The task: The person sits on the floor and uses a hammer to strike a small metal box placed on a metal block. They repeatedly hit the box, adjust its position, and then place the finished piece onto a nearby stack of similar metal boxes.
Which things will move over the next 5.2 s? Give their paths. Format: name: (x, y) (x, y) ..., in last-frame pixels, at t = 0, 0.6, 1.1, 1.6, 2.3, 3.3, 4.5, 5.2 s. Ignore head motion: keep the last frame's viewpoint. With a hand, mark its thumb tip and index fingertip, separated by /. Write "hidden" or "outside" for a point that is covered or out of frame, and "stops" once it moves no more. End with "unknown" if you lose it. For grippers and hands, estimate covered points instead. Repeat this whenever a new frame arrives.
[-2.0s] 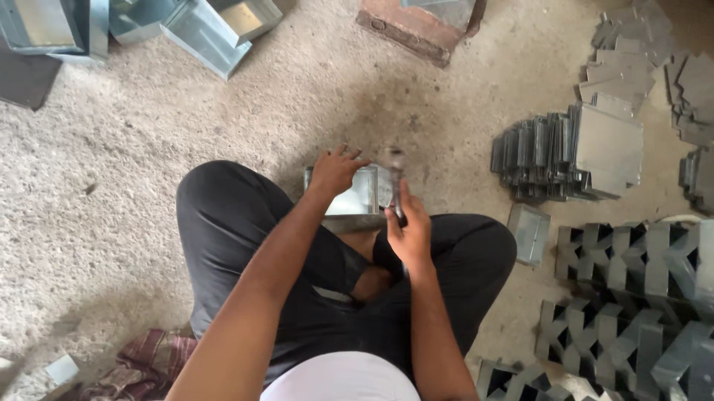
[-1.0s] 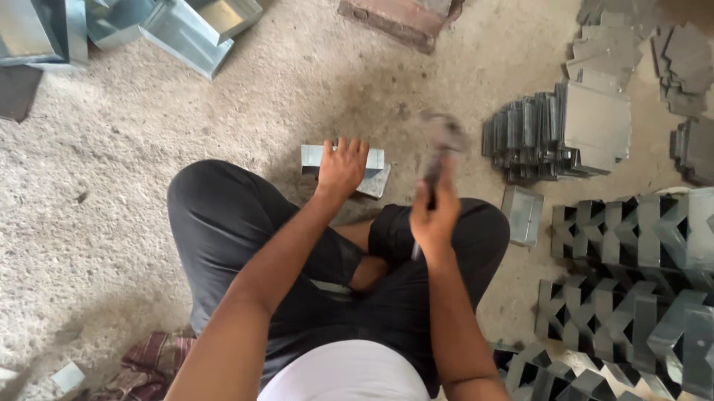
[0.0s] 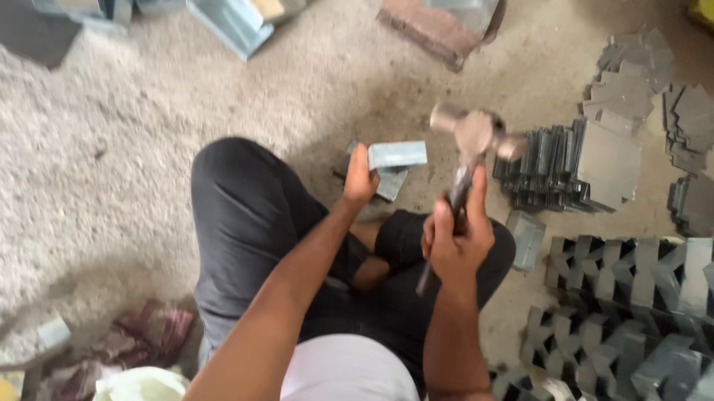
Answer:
ball-peen hammer: (461, 184) (398, 186) (407, 181) (416, 220) (470, 208) (444, 217) (429, 220) (421, 214)
small open sheet-metal box: (396, 157) (397, 160) (397, 152) (371, 177) (370, 184) (373, 165) (376, 134) (363, 179)
left hand: (372, 169)/(369, 147) (373, 168)/(377, 151) (372, 171)/(371, 147) (379, 162)/(374, 141) (389, 164)/(375, 163) (390, 143)/(371, 154) (393, 154)/(381, 141) (371, 161)/(384, 149)
right hand: (442, 207)/(478, 171) (387, 192)/(396, 157) (398, 188)/(409, 156) (408, 211)/(427, 187) (457, 220)/(487, 202) (436, 213)/(449, 193) (419, 216)/(436, 197) (411, 215)/(429, 198)

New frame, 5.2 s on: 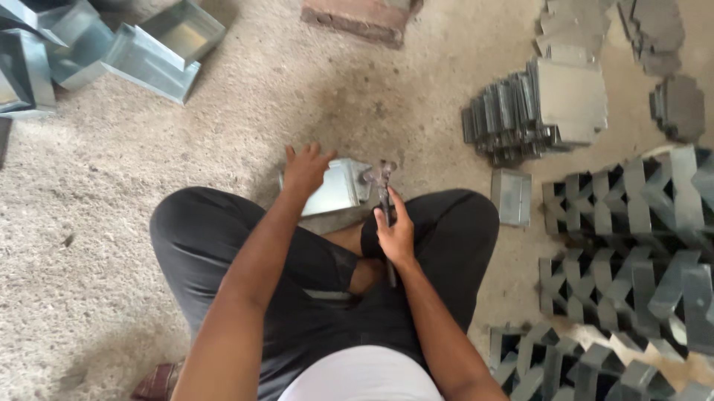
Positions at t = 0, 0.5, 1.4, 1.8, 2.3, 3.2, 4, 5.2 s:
ball-peen hammer: (385, 207) (377, 195) (394, 177) (396, 208) (530, 188) (362, 184) (363, 179) (390, 187)
small open sheet-metal box: (324, 187) (324, 186) (322, 163) (322, 163) (362, 152) (365, 160) (367, 157) (320, 162)
left hand: (326, 167)/(335, 152) (325, 165)/(345, 155) (338, 157)/(340, 152) (335, 151)/(337, 141) (339, 167)/(334, 149) (342, 167)/(338, 149) (342, 166)/(336, 149) (333, 155)/(337, 146)
right hand: (374, 211)/(388, 189) (372, 199)/(384, 175) (386, 184)/(397, 161) (386, 211)/(403, 185) (460, 217)/(545, 194) (363, 204)/(370, 163) (360, 197)/(365, 163) (377, 196)/(388, 170)

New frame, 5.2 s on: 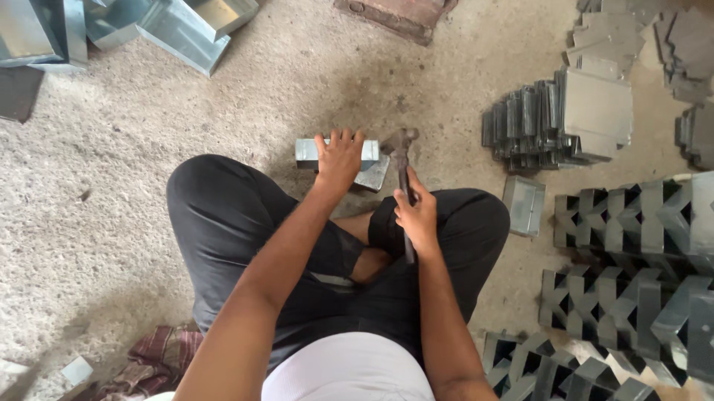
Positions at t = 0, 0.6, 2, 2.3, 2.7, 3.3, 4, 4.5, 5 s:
ball-peen hammer: (405, 184) (394, 196) (472, 181) (414, 214) (392, 225) (370, 205) (398, 203) (384, 211) (385, 220)
small open sheet-metal box: (337, 153) (339, 146) (334, 157) (336, 168) (385, 159) (371, 153) (325, 167) (338, 178) hidden
left hand: (351, 147)/(356, 138) (360, 180)/(352, 169) (360, 141)/(351, 150) (362, 141)/(352, 147) (354, 137)/(353, 147) (336, 146)/(340, 159) (354, 165)/(350, 149) (313, 171)/(305, 159) (183, 82)/(199, 54)
right hand: (391, 192)/(404, 167) (386, 200)/(400, 182) (447, 215)/(475, 191) (406, 216)/(421, 191) (391, 255)/(406, 219) (374, 234)/(387, 212) (385, 214)/(404, 194) (373, 211)/(386, 191) (370, 225)/(386, 208)

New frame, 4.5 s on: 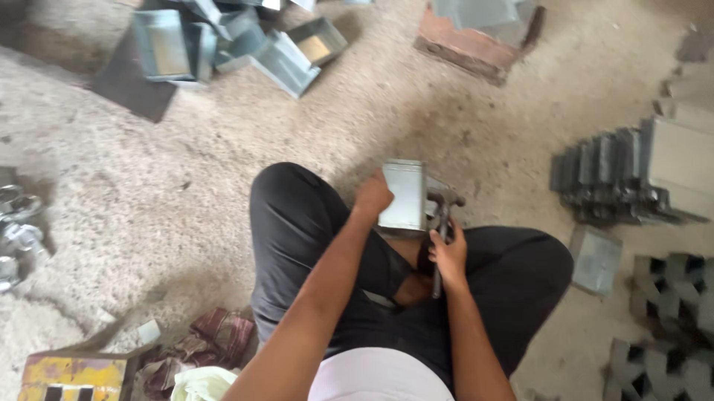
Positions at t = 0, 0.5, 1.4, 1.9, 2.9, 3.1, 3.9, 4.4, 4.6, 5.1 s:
ball-peen hammer: (442, 234) (441, 243) (433, 242) (433, 242) (433, 242) (433, 242) (453, 235) (448, 213) (456, 215) (478, 223)
small open sheet-metal box: (595, 260) (595, 260) (595, 260) (545, 316) (453, 192) (396, 194) (395, 197) (398, 202) (401, 203) (414, 186)
left hand: (380, 187)/(375, 175) (297, 93)/(311, 73) (384, 179)/(385, 173) (390, 186)/(391, 179) (403, 172)/(412, 175) (390, 171)/(381, 159) (397, 177)/(410, 167) (408, 187)/(425, 178) (409, 186)/(424, 178) (429, 184)/(433, 173)
right hand: (431, 233)/(447, 217) (426, 245)/(444, 232) (544, 302)/(582, 283) (569, 316)/(572, 327) (481, 208)/(485, 204) (434, 214)/(435, 208) (449, 227)/(452, 222) (447, 215)/(460, 191) (451, 216)/(463, 198) (469, 221)/(490, 201)

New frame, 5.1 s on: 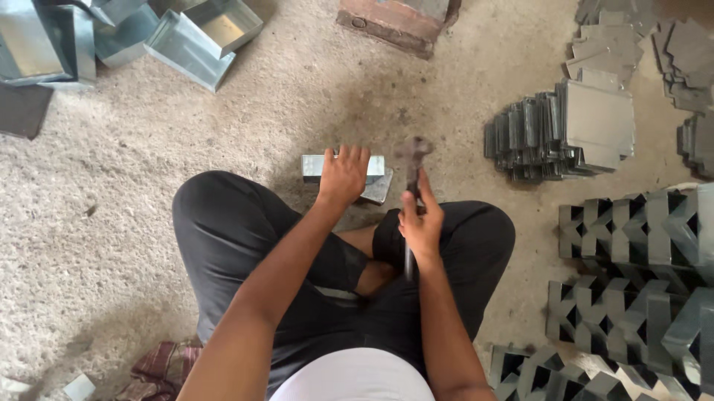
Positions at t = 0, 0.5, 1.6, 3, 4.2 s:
ball-peen hammer: (412, 195) (422, 189) (429, 193) (402, 217) (407, 206)
small open sheet-metal box: (344, 168) (340, 168) (372, 157) (336, 182) (336, 174)
left hand: (360, 163)/(361, 151) (358, 161)/(358, 157) (348, 169)/(344, 158) (354, 166)/(346, 149) (363, 155)/(347, 168)
right hand: (404, 194)/(420, 171) (415, 191)/(425, 167) (411, 216)/(447, 178) (390, 219)/(407, 191) (394, 219)/(417, 190)

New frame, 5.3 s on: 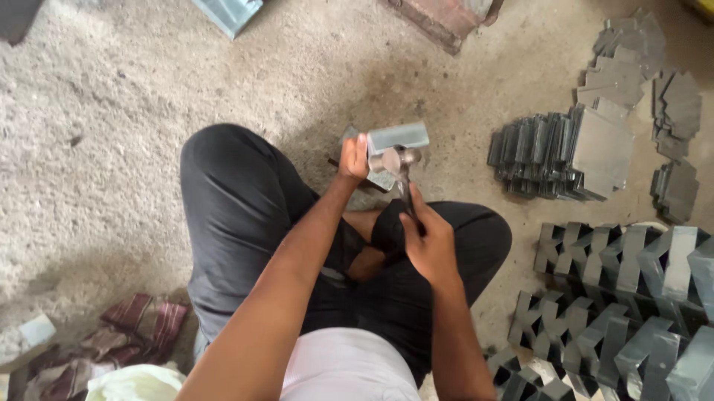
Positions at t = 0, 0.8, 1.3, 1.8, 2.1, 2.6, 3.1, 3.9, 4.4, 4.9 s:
ball-peen hammer: (406, 195) (405, 186) (434, 193) (441, 184) (419, 183) (413, 194) (416, 191) (464, 183) (463, 169) (414, 207)
small open sheet-metal box: (397, 140) (395, 140) (346, 133) (364, 155) (367, 160) (353, 123) (344, 161) (361, 149) (369, 143) (371, 144)
left hand: (365, 139)/(367, 145) (362, 139)/(366, 148) (376, 145)/(370, 142) (355, 140)/(360, 113) (348, 142)/(352, 120) (352, 140)/(382, 103) (362, 145)/(379, 133) (385, 137)/(386, 127) (389, 142)/(389, 136) (388, 139)/(390, 136)
right hand: (408, 214)/(422, 185) (404, 203)/(415, 174) (419, 202)/(442, 182) (428, 193)/(452, 173) (414, 191)/(430, 165) (406, 198)/(422, 179) (406, 196)/(424, 179) (449, 194)/(475, 176) (450, 185)/(473, 160) (405, 208)/(420, 184)

